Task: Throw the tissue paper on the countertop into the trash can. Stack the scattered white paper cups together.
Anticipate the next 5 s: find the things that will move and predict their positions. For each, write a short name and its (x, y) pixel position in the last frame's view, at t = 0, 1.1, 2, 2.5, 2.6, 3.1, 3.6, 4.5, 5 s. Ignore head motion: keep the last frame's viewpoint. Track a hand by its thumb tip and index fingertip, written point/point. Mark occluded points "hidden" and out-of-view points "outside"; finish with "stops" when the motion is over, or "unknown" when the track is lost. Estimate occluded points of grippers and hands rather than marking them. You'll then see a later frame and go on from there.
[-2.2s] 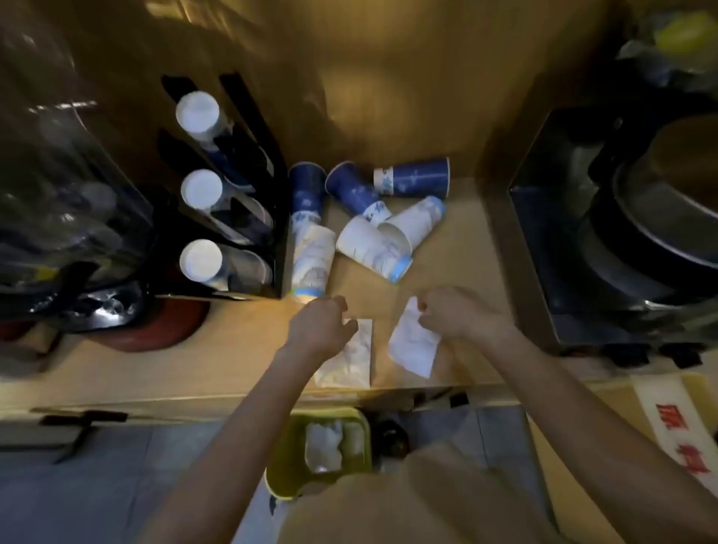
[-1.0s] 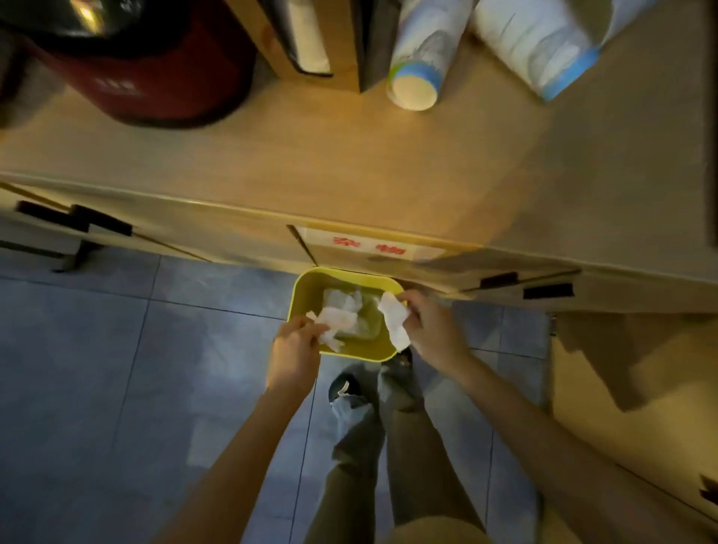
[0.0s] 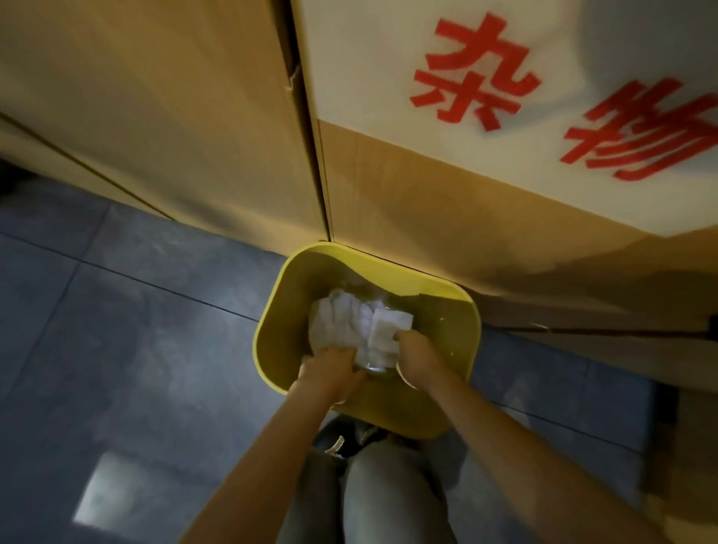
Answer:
folded white tissue: (334, 328) (391, 325) stops
white tissue: (388, 335) (424, 342) stops

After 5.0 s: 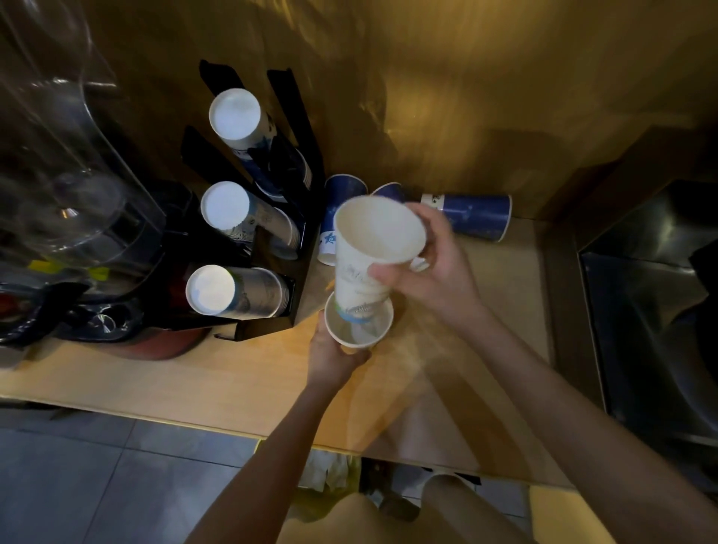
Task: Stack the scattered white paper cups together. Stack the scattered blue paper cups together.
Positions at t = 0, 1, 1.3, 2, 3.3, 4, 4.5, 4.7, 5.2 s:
white paper cup: (357, 332) (325, 309) (326, 306) (327, 297) stops
white paper cup: (359, 320) (325, 298) (326, 295) hidden hidden hidden hidden hidden hidden
white paper cup: (372, 254) (325, 290) stops
blue paper cup: (389, 193) (389, 193) (389, 193) (389, 193) (437, 263) (422, 285) (432, 268) (433, 249) (437, 240)
blue paper cup: (469, 215) (469, 215) (469, 215) (469, 215) (510, 187) (436, 254) (434, 253) (434, 233) (435, 234)
left hand: (372, 357)/(340, 313) (349, 329)/(316, 296) (347, 329)/(312, 306) (417, 267)/(411, 243) (444, 302)/(411, 255) (432, 312)/(398, 269) (424, 293)/(400, 247) (409, 226)/(407, 201) (373, 205)/(348, 167)
right hand: (370, 271)/(398, 207) (322, 325)/(338, 255) (327, 325)/(344, 255) (478, 249)/(481, 259) (558, 182)/(529, 192) (431, 283)/(458, 230) (416, 285)/(458, 231) (414, 265)/(455, 215) (412, 265)/(458, 219)

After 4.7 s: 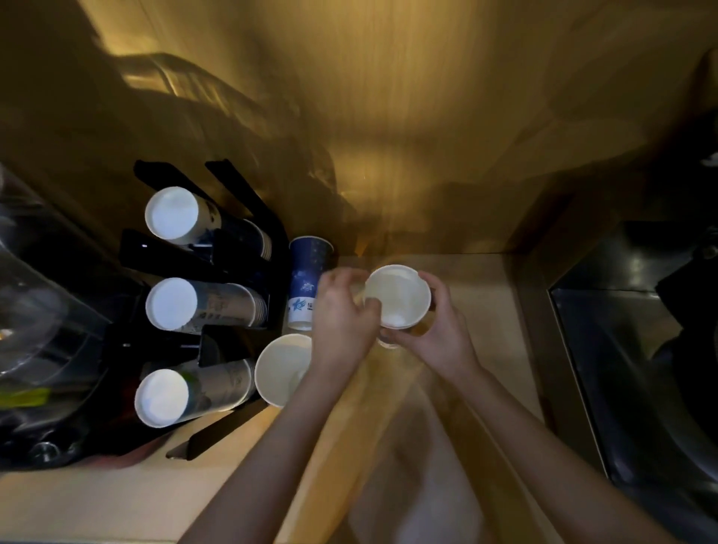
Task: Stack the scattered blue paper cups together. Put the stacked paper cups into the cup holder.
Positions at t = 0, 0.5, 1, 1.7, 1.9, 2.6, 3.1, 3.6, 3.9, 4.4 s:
blue paper cup: (395, 320) (398, 313) (401, 312) (395, 320) (395, 330) (397, 340) (395, 342) (325, 296) (212, 185) (77, 146)
blue paper cup: (397, 296) (399, 294) (400, 294) (398, 295) (397, 309) (398, 331) (396, 333) (315, 307) (228, 279) hidden
blue paper cup: (306, 280) (311, 281) (312, 276) (354, 194) (375, 226) (399, 304) (397, 308) (319, 290) (218, 302) hidden
left hand: (368, 297)/(364, 270) (337, 265)/(308, 229) (318, 273)/(314, 230) (368, 229)/(315, 161) (397, 270)/(324, 204) (408, 332)/(365, 275) (403, 339)/(367, 290) (271, 233)/(312, 298) (188, 260)/(241, 262) (83, 304)/(50, 181)
right hand: (380, 332)/(416, 274) (380, 330)/(421, 275) (383, 329)/(424, 274) (380, 331)/(419, 277) (380, 341)/(417, 285) (382, 347)/(416, 301) (381, 347)/(414, 300) (340, 324)/(334, 234) (284, 269)/(245, 192) (67, 294)/(135, 178)

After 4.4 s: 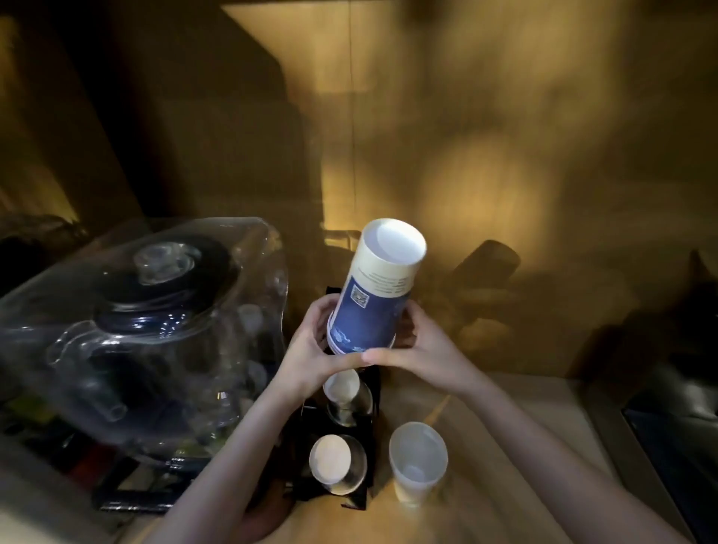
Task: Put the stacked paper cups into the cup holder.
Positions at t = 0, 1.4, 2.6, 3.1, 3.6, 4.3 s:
white paper cup: (416, 468) (416, 468) (420, 473) (434, 472) (435, 381) (337, 421)
white paper cup: (418, 453) (418, 453) (423, 463) (433, 466) (443, 433) hidden
blue paper cup: (376, 286) (355, 324) (351, 328) stops
left hand: (374, 365)/(351, 300) (363, 329)/(349, 308) (423, 509)/(399, 435) (424, 471)/(412, 464) (413, 424)/(411, 417) (336, 457)/(311, 373)
right hand: (362, 359)/(378, 301) (377, 331)/(374, 326) (423, 505)/(431, 436) (446, 514)/(443, 437) (468, 403)/(443, 414) (324, 485)/(352, 405)

